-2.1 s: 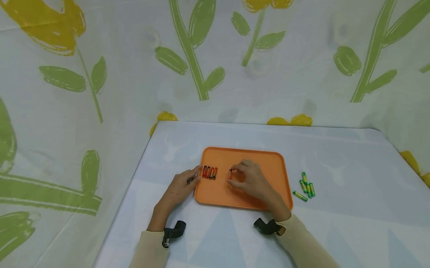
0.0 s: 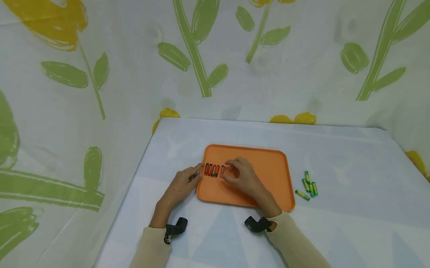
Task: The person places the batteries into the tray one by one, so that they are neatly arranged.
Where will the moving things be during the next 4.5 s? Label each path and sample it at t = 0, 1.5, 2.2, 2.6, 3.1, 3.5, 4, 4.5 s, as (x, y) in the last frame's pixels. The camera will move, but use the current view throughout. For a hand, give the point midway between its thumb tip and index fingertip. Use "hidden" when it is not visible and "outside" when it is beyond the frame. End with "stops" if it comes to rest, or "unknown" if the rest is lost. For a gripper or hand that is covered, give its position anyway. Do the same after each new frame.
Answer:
green and yellow battery: (302, 195) (302, 195) (304, 195) (303, 194) (291, 188) (280, 186) (267, 182) (259, 182)
right hand: (222, 172) (303, 197) (304, 197) (303, 197) (290, 191) (279, 189) (267, 187) (258, 186)

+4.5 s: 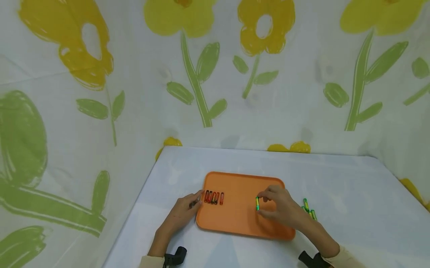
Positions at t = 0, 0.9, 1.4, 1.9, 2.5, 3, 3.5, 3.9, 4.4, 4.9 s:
green and yellow battery: (257, 204) (244, 202) (234, 201) (229, 199) (226, 199) stops
right hand: (257, 208) (243, 205) (232, 205) (228, 203) (224, 202) (234, 195) (270, 194) (293, 200) (303, 212) (304, 217)

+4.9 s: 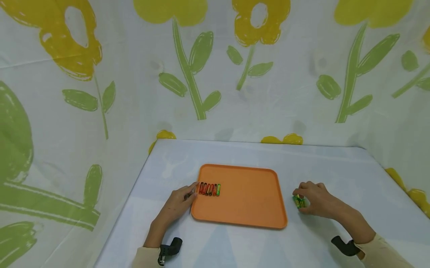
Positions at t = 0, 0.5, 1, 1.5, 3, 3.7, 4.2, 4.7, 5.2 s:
green and yellow battery: (296, 201) (296, 200) (293, 198) (279, 195) (240, 191) (230, 191) (226, 191) stops
right hand: (295, 207) (295, 205) (292, 202) (278, 201) (239, 195) (229, 195) (224, 195) stops

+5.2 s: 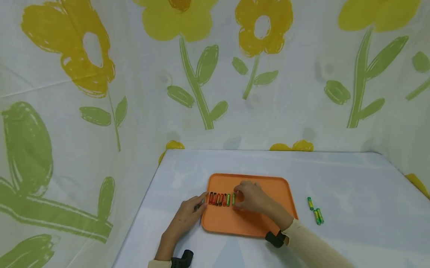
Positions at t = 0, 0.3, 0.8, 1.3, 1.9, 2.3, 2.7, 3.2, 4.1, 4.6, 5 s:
green and yellow battery: (310, 203) (310, 203) (310, 203) (310, 203) (310, 203) (309, 202) (308, 202) (306, 202) (273, 200) (258, 201) (250, 201)
right hand: (233, 201) (243, 195) (283, 197) (307, 202) (310, 205) (310, 205) (308, 207) (305, 206) (273, 205) (258, 206) (250, 205)

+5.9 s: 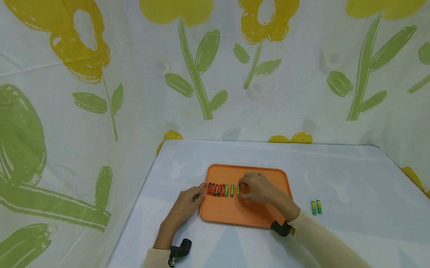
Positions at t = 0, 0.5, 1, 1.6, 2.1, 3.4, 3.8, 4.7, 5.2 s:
green and yellow battery: (314, 208) (314, 208) (314, 208) (314, 208) (314, 208) (305, 200) (289, 194) (259, 192) (249, 191)
right hand: (238, 193) (237, 193) (244, 188) (281, 193) (302, 201) (303, 204) (288, 199) (258, 197) (248, 195)

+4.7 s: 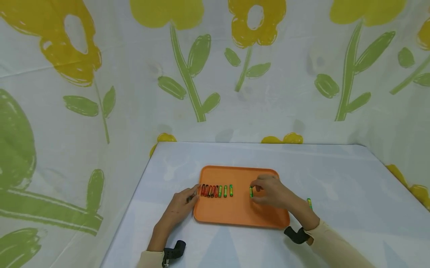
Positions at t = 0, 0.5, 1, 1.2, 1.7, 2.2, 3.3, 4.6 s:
green and yellow battery: (251, 192) (241, 191) (237, 190) stops
green and yellow battery: (310, 204) (310, 204) (310, 204) (310, 204) (310, 204) hidden (309, 202) (263, 190)
right hand: (251, 197) (241, 195) (235, 194) (234, 194) (246, 189) (280, 194) (307, 207) (263, 196)

